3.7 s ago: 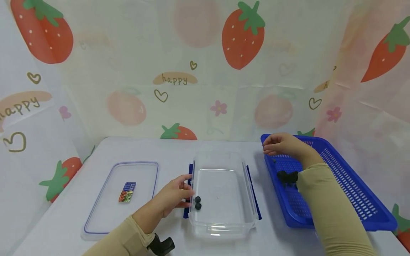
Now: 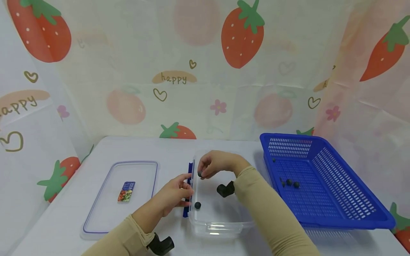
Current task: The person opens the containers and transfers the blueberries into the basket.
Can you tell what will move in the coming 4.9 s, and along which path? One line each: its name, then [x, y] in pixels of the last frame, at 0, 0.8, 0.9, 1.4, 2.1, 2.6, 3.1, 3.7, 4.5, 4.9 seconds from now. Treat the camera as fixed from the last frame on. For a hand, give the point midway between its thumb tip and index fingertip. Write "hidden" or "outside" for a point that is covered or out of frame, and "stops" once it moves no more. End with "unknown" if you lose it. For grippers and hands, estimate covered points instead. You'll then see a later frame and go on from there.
dark blueberry: [200, 174] [236, 147] [244, 145] [272, 148] [283, 163] [283, 171] hidden hidden hidden [282, 180]
right hand: [200, 171] [232, 147] [239, 145] [264, 149] [275, 163] [276, 168] [277, 165] [265, 146] [214, 157] [201, 173]

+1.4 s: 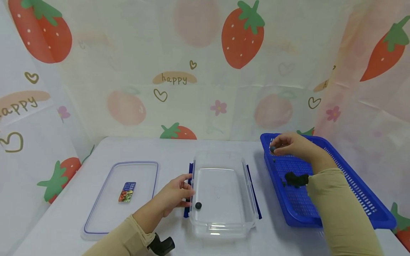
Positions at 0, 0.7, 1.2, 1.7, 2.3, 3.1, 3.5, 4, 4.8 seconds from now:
dark blueberry: [273, 149] [283, 163] [284, 171] hidden hidden hidden [283, 180] stops
right hand: [265, 149] [276, 163] [277, 168] [278, 165] [266, 146] [215, 158] [202, 173] [197, 183] [199, 194]

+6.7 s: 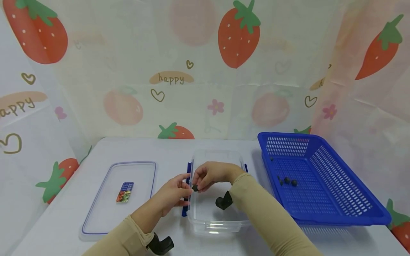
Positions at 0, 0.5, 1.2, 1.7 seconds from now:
dark blueberry: [195, 188] [197, 183] [228, 152] [275, 148]
right hand: [194, 183] [196, 179] [225, 152] [265, 148]

